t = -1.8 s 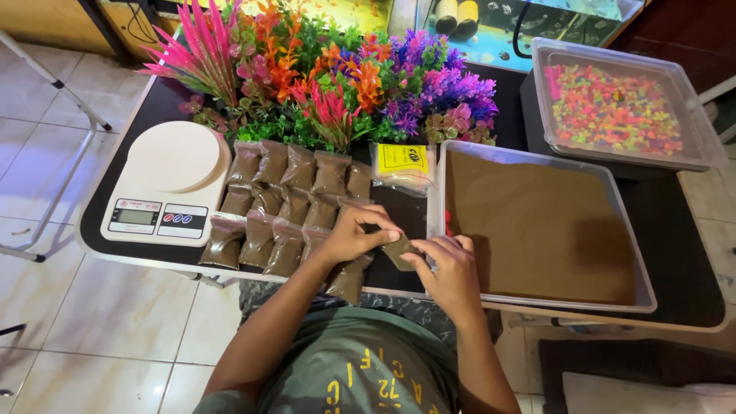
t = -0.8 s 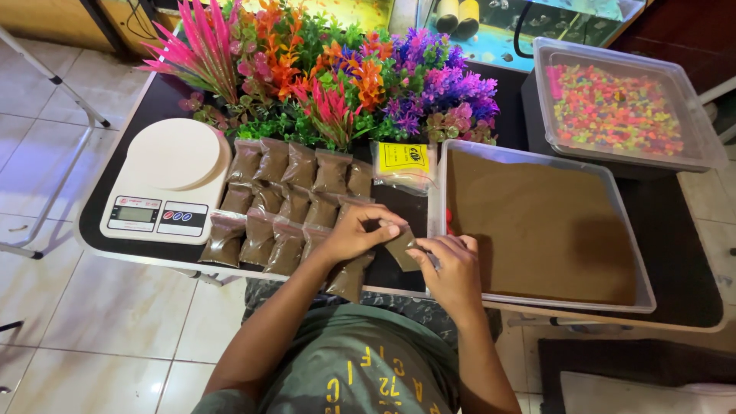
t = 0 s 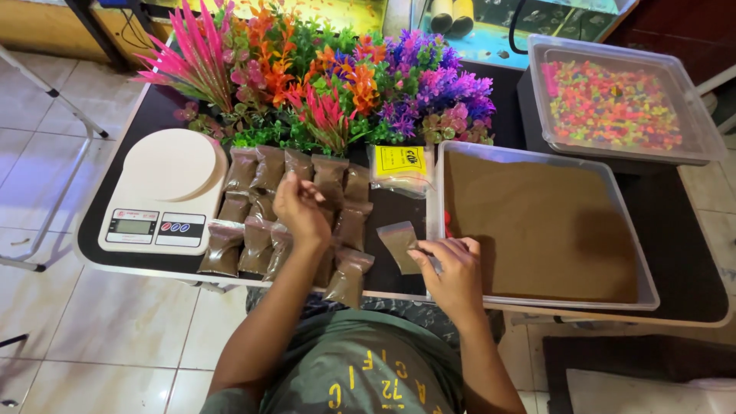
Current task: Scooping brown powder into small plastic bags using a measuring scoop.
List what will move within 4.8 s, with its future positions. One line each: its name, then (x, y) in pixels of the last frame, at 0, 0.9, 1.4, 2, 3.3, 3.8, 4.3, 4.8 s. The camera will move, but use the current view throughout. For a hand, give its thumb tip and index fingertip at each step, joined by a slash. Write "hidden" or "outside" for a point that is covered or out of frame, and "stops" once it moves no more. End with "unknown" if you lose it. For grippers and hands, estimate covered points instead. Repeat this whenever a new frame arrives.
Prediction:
small bag filled with brown powder: (401, 247) (416, 263) (370, 190) (363, 185) (355, 178) stops
small clear zip bag: hidden hidden hidden hidden hidden hidden (400, 236) (397, 253)
left hand: (291, 175)/(302, 188) (411, 280)/(425, 227) (366, 213)/(384, 163) (379, 208)/(371, 158) (405, 196)/(403, 193) (410, 201)/(404, 192) (388, 228)/(384, 225) (399, 255)/(390, 224)
right hand: (409, 253)/(416, 246) (418, 248)/(424, 245) (416, 250)/(420, 242) (416, 251)/(419, 242) (414, 250)/(418, 241) (414, 250)/(417, 243) (415, 253)/(424, 232) (415, 257)/(414, 260)

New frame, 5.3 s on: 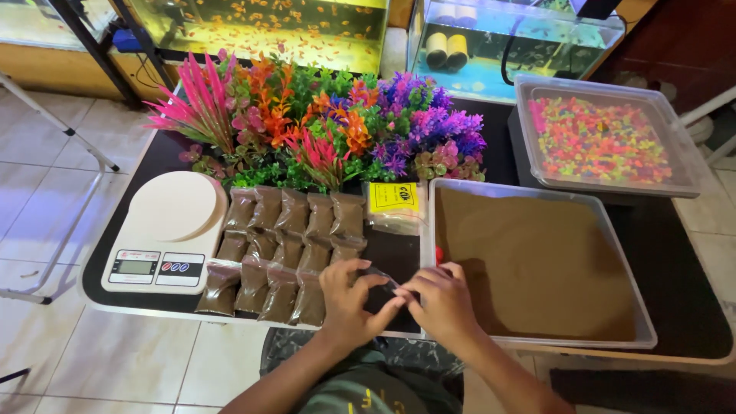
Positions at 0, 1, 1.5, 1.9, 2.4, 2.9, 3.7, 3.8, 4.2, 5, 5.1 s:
small clear zip bag: (385, 278) (415, 268) (398, 262) (399, 265) (399, 283) (399, 283) (397, 271) (398, 272) (397, 277) (388, 283) (385, 286)
left hand: (400, 296)/(383, 279) (424, 278)/(403, 286) (403, 285)/(401, 284) (393, 282)/(399, 286) (387, 286)/(388, 290) (392, 283)/(387, 288) (401, 290)/(390, 264) (410, 314)/(396, 245) (408, 303)/(408, 252) (399, 302)/(403, 264) (398, 293)/(406, 268)
right hand: (403, 291)/(403, 296) (410, 277)/(422, 288) (396, 291)/(417, 297) (396, 289)/(408, 295) (404, 290)/(411, 294) (403, 290)/(409, 295) (413, 276)/(418, 283) (415, 272)/(419, 281) (413, 276)/(415, 281) (401, 284)/(406, 284) (401, 285)/(403, 286)

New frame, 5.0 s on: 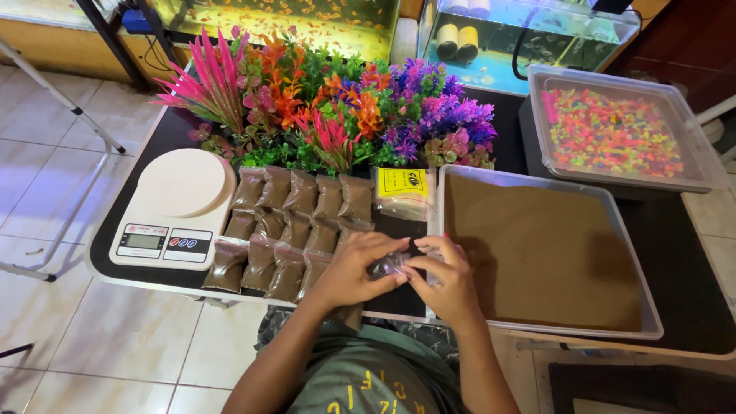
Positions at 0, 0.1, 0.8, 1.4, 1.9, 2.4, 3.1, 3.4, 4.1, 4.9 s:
small clear zip bag: (392, 263) (389, 265) (391, 273) (393, 252) (390, 252) (386, 253) (380, 255) (382, 255) (380, 256) (390, 270)
left hand: (402, 282)/(408, 244) (402, 272)/(410, 248) (407, 270)/(402, 281) (386, 251)/(386, 238) (376, 237)/(376, 235) (368, 230)/(370, 243) (365, 228)/(367, 231) (363, 228)/(365, 231) (365, 229)/(367, 232) (397, 301)/(402, 248)
right hand: (404, 265)/(410, 264) (405, 266)/(407, 266) (393, 282)/(395, 271) (409, 265)/(404, 248) (409, 267)/(406, 243) (407, 270)/(404, 244) (401, 275)/(403, 246) (401, 275)/(401, 248) (399, 277)/(400, 247) (397, 285)/(395, 254)

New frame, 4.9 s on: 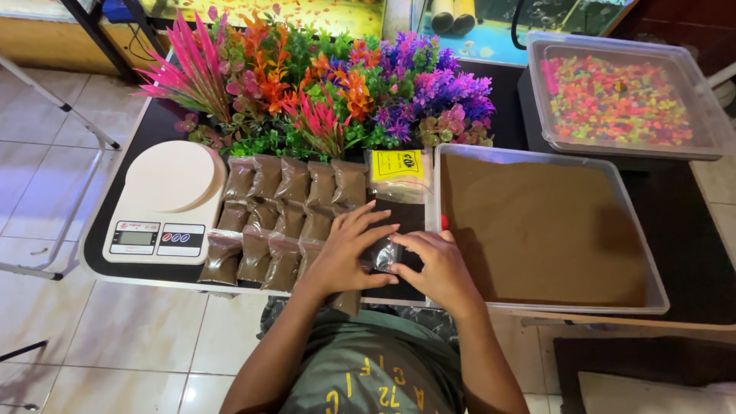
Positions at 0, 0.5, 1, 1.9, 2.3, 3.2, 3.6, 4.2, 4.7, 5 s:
small clear zip bag: (385, 255) (376, 255) (375, 250) (376, 247) (378, 249) (376, 248) (375, 248) stops
red measuring scoop: (445, 222) (445, 222) (445, 222) (449, 234) (458, 234) (476, 222) (438, 239) (398, 256) (390, 258) (382, 254)
left hand: (393, 286)/(396, 232) (391, 280)/(395, 236) (391, 280)/(387, 225) (392, 279)/(388, 224) (393, 278)/(389, 227) (391, 277)/(388, 229) (389, 275)/(387, 228) stops
right hand: (394, 270)/(390, 238) (391, 268)/(388, 255) (463, 246)/(468, 238) (462, 243)/(458, 237) (480, 240)/(477, 223) (510, 234)/(507, 220) (478, 250)/(471, 234) (428, 265)/(422, 249) (418, 273)/(413, 252) (417, 273)/(409, 258)

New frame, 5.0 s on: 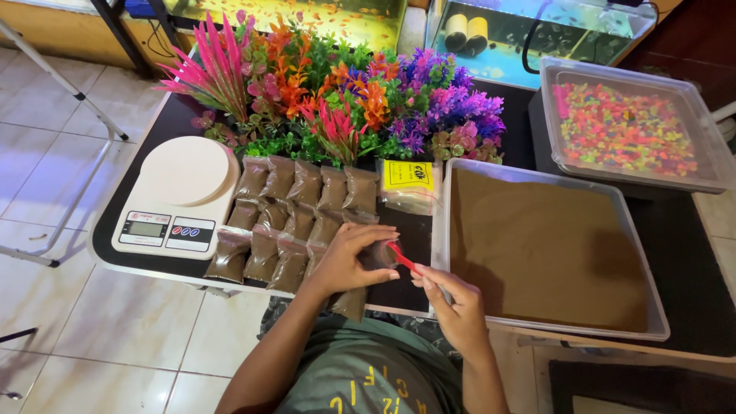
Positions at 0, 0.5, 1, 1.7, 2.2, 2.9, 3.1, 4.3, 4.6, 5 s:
small clear zip bag: (379, 255) (375, 250) (361, 230) (368, 232) (372, 239) (375, 244) (374, 246) (376, 253) stops
red measuring scoop: (403, 259) (414, 256) (485, 257) (480, 266) (504, 253) (441, 243) (422, 247) (399, 261) (400, 261) (393, 260)
left hand: (398, 278)/(397, 236) (394, 273)/(392, 231) (360, 239)/(368, 212) (365, 249)/(377, 212) (378, 258)/(380, 209) (393, 268)/(386, 217) (393, 268)/(387, 219) (396, 281)/(394, 228) stops
right hand: (426, 282)/(418, 267) (443, 283)/(437, 263) (511, 272)/(504, 256) (509, 270)/(498, 262) (536, 265)/(527, 253) (476, 256)/(467, 242) (456, 256)/(445, 243) (426, 273)/(418, 255) (423, 274)/(415, 254) (418, 278)/(408, 261)

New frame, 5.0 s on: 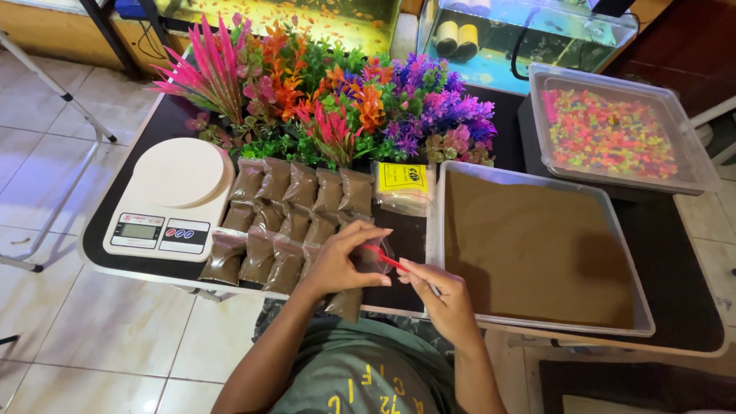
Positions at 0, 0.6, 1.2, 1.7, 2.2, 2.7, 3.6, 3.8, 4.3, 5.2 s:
small clear zip bag: (373, 256) (373, 255) (372, 256) (372, 255) (368, 252) (371, 248) (355, 227) (352, 226) (360, 230) (362, 243)
red measuring scoop: (388, 260) (387, 256) (389, 255) (393, 256) (400, 252) (448, 236) (468, 244) (468, 245) (473, 242) (481, 233)
left hand: (390, 283)/(391, 232) (390, 281)/(391, 231) (391, 280)/(391, 230) (390, 279)/(390, 229) (389, 276)/(386, 220) (387, 273)/(385, 223) (347, 239)/(363, 202) (342, 235)/(361, 199) (351, 241)/(369, 213) (381, 266)/(374, 220)
right hand: (412, 277)/(402, 261) (413, 277)/(403, 261) (418, 271)/(411, 254) (419, 272)/(414, 252) (429, 269)/(426, 252) (476, 255)/(475, 239) (487, 258)/(479, 239) (489, 257)/(483, 240) (498, 251)/(493, 239) (513, 249)/(506, 235)

